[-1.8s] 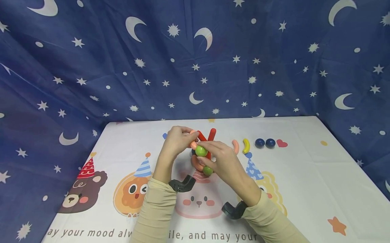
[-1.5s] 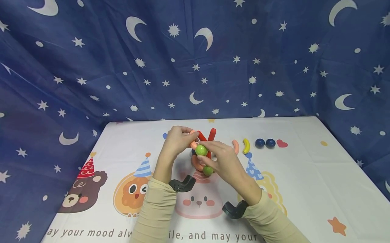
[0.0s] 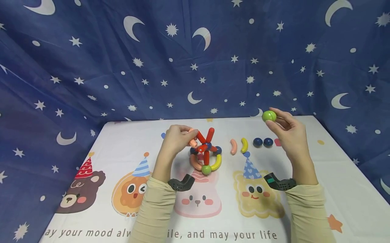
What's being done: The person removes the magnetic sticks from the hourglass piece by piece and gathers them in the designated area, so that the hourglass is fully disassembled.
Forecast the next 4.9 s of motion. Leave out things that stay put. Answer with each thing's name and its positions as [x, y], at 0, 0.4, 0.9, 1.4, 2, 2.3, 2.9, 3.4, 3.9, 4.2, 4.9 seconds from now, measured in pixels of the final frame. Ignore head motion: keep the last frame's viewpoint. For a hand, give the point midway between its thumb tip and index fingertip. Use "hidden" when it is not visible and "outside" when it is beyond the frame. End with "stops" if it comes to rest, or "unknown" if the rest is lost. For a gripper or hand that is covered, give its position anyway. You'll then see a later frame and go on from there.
green magnetic ball: [269, 117] [284, 120] [288, 130] [280, 141] [277, 143] stops
peach curved magnetic stick: [193, 142] [193, 142] [193, 142] [193, 142] [193, 142] [193, 142] [193, 142] [193, 142] [193, 141] [196, 142] [204, 134]
right hand: [268, 115] [284, 117] [288, 129] [281, 139] [278, 141] [277, 142] [278, 142] [274, 128] [205, 145] [200, 147] [208, 139]

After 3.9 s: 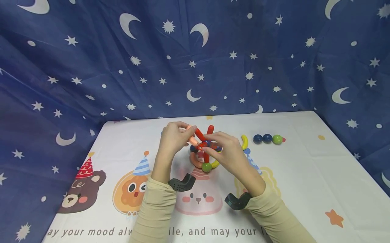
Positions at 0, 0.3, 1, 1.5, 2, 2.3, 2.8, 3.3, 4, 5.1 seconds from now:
peach curved magnetic stick: [193, 140] [196, 140] [203, 132] [225, 123] [238, 122] [258, 118] [285, 129] [250, 134] [244, 138] [242, 132]
right hand: [204, 143] [199, 145] [207, 137] [228, 126] [243, 124] [262, 120] [288, 133] [254, 135] [245, 131] [238, 128]

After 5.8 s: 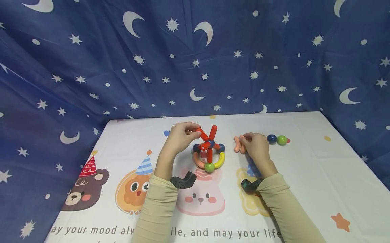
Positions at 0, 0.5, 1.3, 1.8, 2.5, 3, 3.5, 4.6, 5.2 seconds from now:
red straight magnetic stick: [213, 132] [213, 132] [213, 132] [218, 129] [234, 127] [256, 131] [292, 135] [263, 153] [263, 155]
right hand: [242, 137] [241, 136] [212, 130] [218, 124] [234, 126] [257, 126] [294, 131] [261, 149] [261, 148]

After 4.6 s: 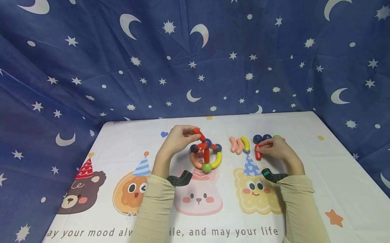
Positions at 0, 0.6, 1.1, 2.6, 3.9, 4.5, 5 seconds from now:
red straight magnetic stick: [200, 135] [200, 135] [200, 135] [224, 129] [274, 135] [272, 147] [270, 151]
left hand: [200, 135] [200, 135] [197, 137] [204, 148] [204, 144] stops
right hand: [257, 149] [256, 147] [214, 134] [223, 124] [274, 133] [271, 144] [269, 148]

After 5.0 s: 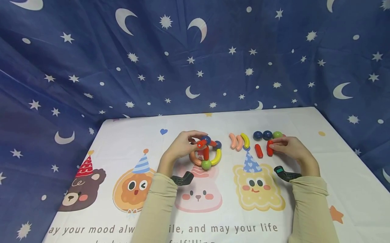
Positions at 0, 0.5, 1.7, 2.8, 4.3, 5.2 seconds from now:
red straight magnetic stick: [202, 144] [202, 144] [202, 143] [253, 131] [275, 150] [274, 150]
right hand: [269, 145] [268, 144] [199, 144] [252, 129] [274, 146] [263, 131]

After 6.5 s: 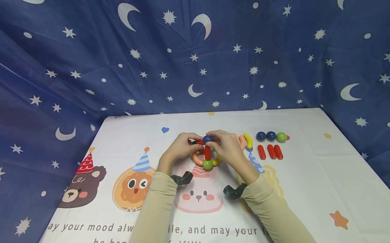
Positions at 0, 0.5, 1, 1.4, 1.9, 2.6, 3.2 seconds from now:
right hand: [206, 139] [207, 138] [208, 137] [215, 130] [209, 133] [210, 136] [204, 137]

